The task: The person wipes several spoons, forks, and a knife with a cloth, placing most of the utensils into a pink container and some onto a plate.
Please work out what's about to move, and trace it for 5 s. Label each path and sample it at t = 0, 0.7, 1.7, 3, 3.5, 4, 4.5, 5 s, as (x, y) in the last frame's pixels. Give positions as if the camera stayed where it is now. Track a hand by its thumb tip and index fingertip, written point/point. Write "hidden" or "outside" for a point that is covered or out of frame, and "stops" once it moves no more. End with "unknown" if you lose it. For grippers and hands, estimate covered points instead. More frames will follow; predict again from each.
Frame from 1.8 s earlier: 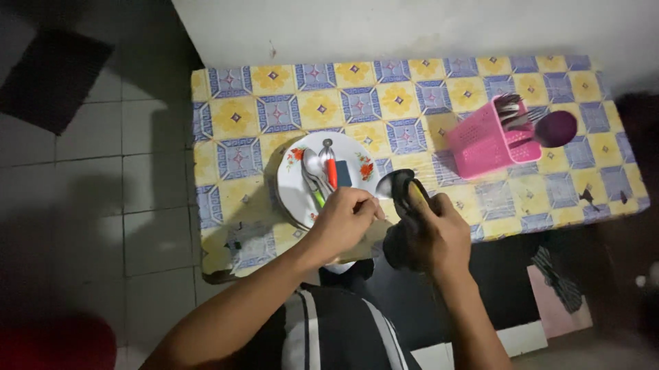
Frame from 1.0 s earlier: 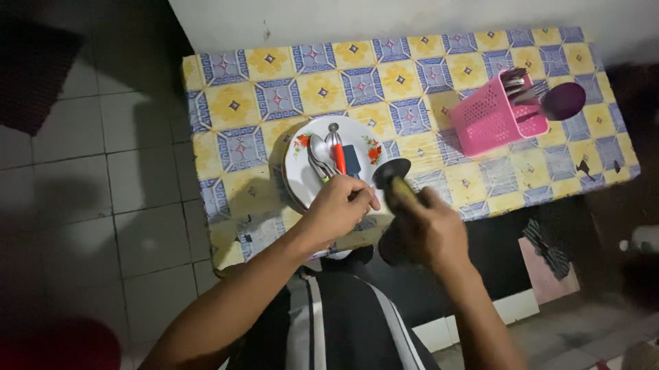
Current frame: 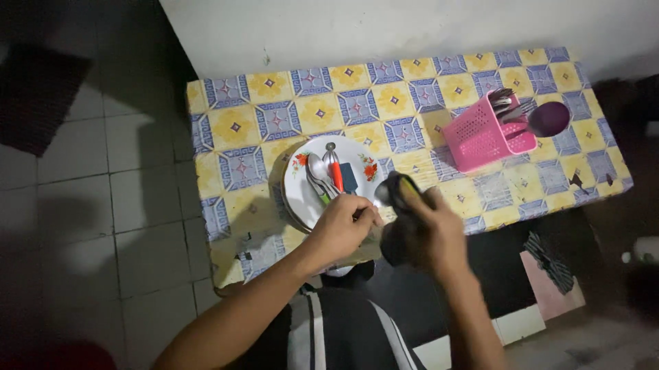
metal spoon: (380, 197) (369, 207) (372, 221) (381, 224) (411, 205) (461, 220) (473, 203) (460, 195)
dark grey cloth: (401, 219) (382, 235) (386, 249) (391, 244) (418, 267) (474, 272) (467, 225) (456, 223)
left hand: (373, 213)/(378, 220) (364, 218)/(367, 226) (368, 227)/(368, 220) (377, 233)/(378, 228) (415, 205)/(425, 208) (474, 214)/(474, 196) (439, 202)/(437, 203) (425, 201)/(420, 205)
right hand: (406, 218)/(401, 189) (393, 239)/(385, 207) (409, 250)/(395, 214) (398, 257)/(394, 214) (418, 243)/(421, 224) (466, 254)/(464, 245) (472, 240)/(485, 211) (457, 215)/(463, 178)

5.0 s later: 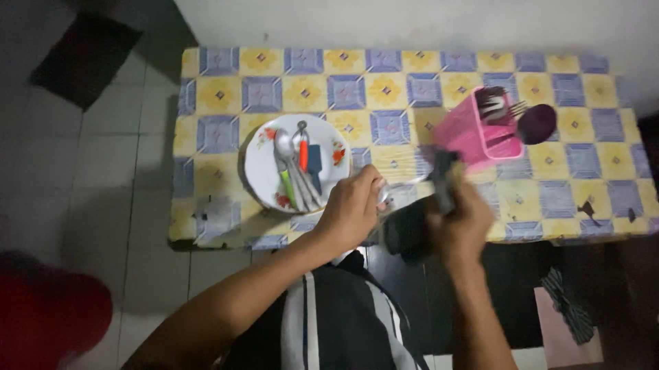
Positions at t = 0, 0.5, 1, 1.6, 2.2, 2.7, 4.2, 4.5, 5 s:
metal spoon: (420, 180) (387, 177) (363, 168) (349, 180) (333, 180) (344, 173) (364, 165) (375, 159) (372, 154)
dark grey cloth: (422, 214) (366, 206) (385, 201) (375, 213) (344, 218) (369, 199) (390, 188) (406, 191) (420, 193)
left hand: (382, 180)/(378, 184) (342, 179)/(340, 183) (326, 174)/(327, 180) (315, 184)/(315, 188) (310, 181)/(310, 188) (316, 176)/(315, 183) (339, 173)/(336, 175) (345, 169)/(343, 173) (331, 166)/(332, 170)
right hand: (427, 206)/(436, 167) (379, 220)/(377, 191) (381, 205)/(386, 172) (377, 206)/(380, 175) (349, 220)/(355, 182) (373, 200)/(375, 163) (394, 196)/(393, 163) (415, 186)/(416, 154) (432, 175)/(438, 156)

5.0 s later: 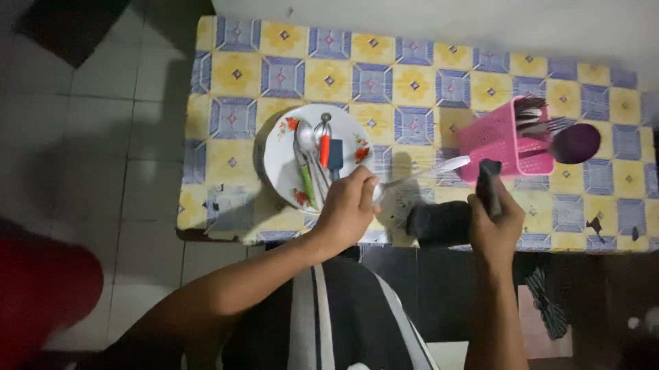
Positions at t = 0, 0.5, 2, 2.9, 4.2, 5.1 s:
metal spoon: (420, 174) (442, 193) (426, 182) (420, 184) stops
dark grey cloth: (456, 214) (435, 225) (451, 216) (437, 228) (448, 220) (440, 204)
left hand: (376, 180)/(375, 184) (413, 206)/(403, 186) (398, 187)/(393, 206) (401, 188)/(389, 209) (401, 186)/(402, 200) (395, 179)/(396, 198)
right hand: (473, 197)/(480, 178) (473, 185)/(465, 201) (463, 226)/(467, 189) (455, 234)/(455, 200) (461, 210)/(468, 187) (422, 214)/(449, 172)

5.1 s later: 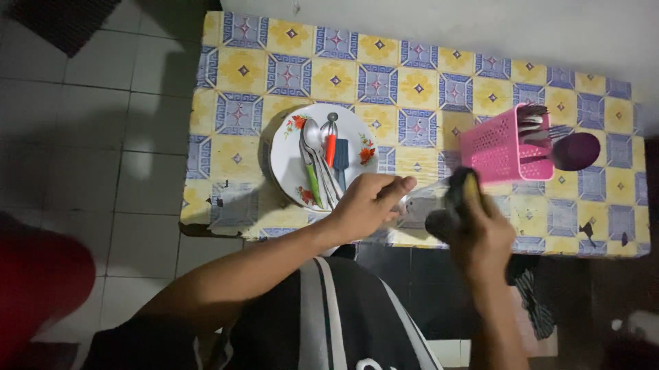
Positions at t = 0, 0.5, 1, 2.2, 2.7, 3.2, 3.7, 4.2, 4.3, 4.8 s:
metal spoon: (435, 186) (437, 173) (437, 171) (442, 172) (395, 148) (428, 188) (450, 183) (440, 190) stops
dark grey cloth: (453, 208) (417, 207) (448, 211) (420, 203) (405, 240) (462, 246) (437, 225) (520, 207) (522, 217) (517, 205)
left hand: (411, 182)/(409, 200) (409, 168)/(407, 194) (415, 170)/(418, 188) (404, 184)/(401, 183) (407, 168)/(401, 166) (416, 193)/(426, 166) (440, 191)/(436, 188) (430, 198)/(428, 202) (429, 196)/(426, 198) (420, 202)/(423, 204)
right hand: (434, 217)/(463, 176) (427, 226)/(420, 185) (457, 195)/(464, 170) (429, 220)/(431, 185) (418, 205)/(418, 201) (466, 212)/(471, 214) (496, 204)/(480, 187) (583, 185)/(577, 186) (567, 197)/(550, 197) (581, 188)/(565, 187)

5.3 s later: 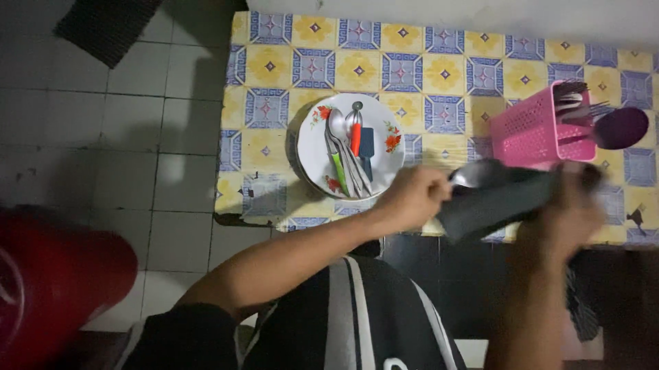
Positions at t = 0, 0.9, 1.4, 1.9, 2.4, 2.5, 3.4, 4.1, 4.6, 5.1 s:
metal spoon: (454, 180) (437, 145) (442, 181) (470, 160) (463, 177) (456, 178) (508, 184) (537, 174) (522, 176) (531, 176)
dark grey cloth: (507, 198) (431, 226) (492, 218) (430, 211) (484, 196) (483, 201) (492, 219) (537, 194) (514, 195) (556, 222)
left hand: (440, 191)/(444, 197) (442, 156)/(447, 156) (418, 160)/(413, 148) (428, 166)/(422, 172) (426, 182)/(421, 182) (422, 181)/(417, 181) (504, 187)/(491, 190) (495, 182)/(481, 186) (490, 182)/(479, 181) (518, 164)/(514, 157)
right hand: (547, 174)/(531, 187) (444, 193)/(441, 194) (484, 217)/(487, 202) (458, 176)/(448, 173) (549, 169)/(533, 167) (550, 180)/(533, 175) (525, 189)/(511, 193) (623, 154)/(601, 155) (589, 165)/(563, 160) (606, 202)/(596, 201)

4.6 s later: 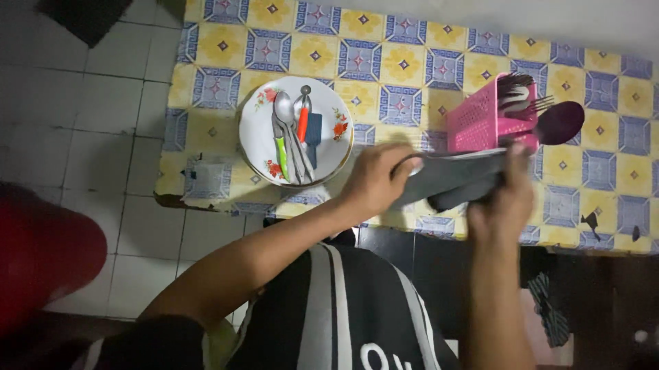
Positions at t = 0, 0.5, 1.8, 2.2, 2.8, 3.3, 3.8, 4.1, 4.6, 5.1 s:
metal spoon: (451, 156) (450, 153) (582, 102) (579, 100) (548, 103) hidden hidden hidden hidden hidden
dark grey cloth: (455, 179) (491, 208) (486, 211) (507, 210) (514, 204) (511, 196) (519, 194) (524, 188) (524, 182) (431, 183)
left hand: (419, 161)/(410, 160) (437, 141)/(434, 133) (582, 85)/(611, 78) (566, 98)/(589, 87) (529, 110)/(534, 102) (527, 123)/(535, 112) (523, 127)/(528, 116) (529, 127)/(523, 118) (535, 123)/(526, 114) (406, 148)/(397, 133)
right hand: (525, 148)/(504, 144) (537, 187)/(531, 187) (531, 204)/(541, 204) (555, 205)/(566, 206) (555, 197)/(562, 208) (546, 182)/(551, 189) (552, 175)/(558, 181) (562, 170)/(568, 177) (559, 169)/(562, 173) (449, 164)/(468, 142)

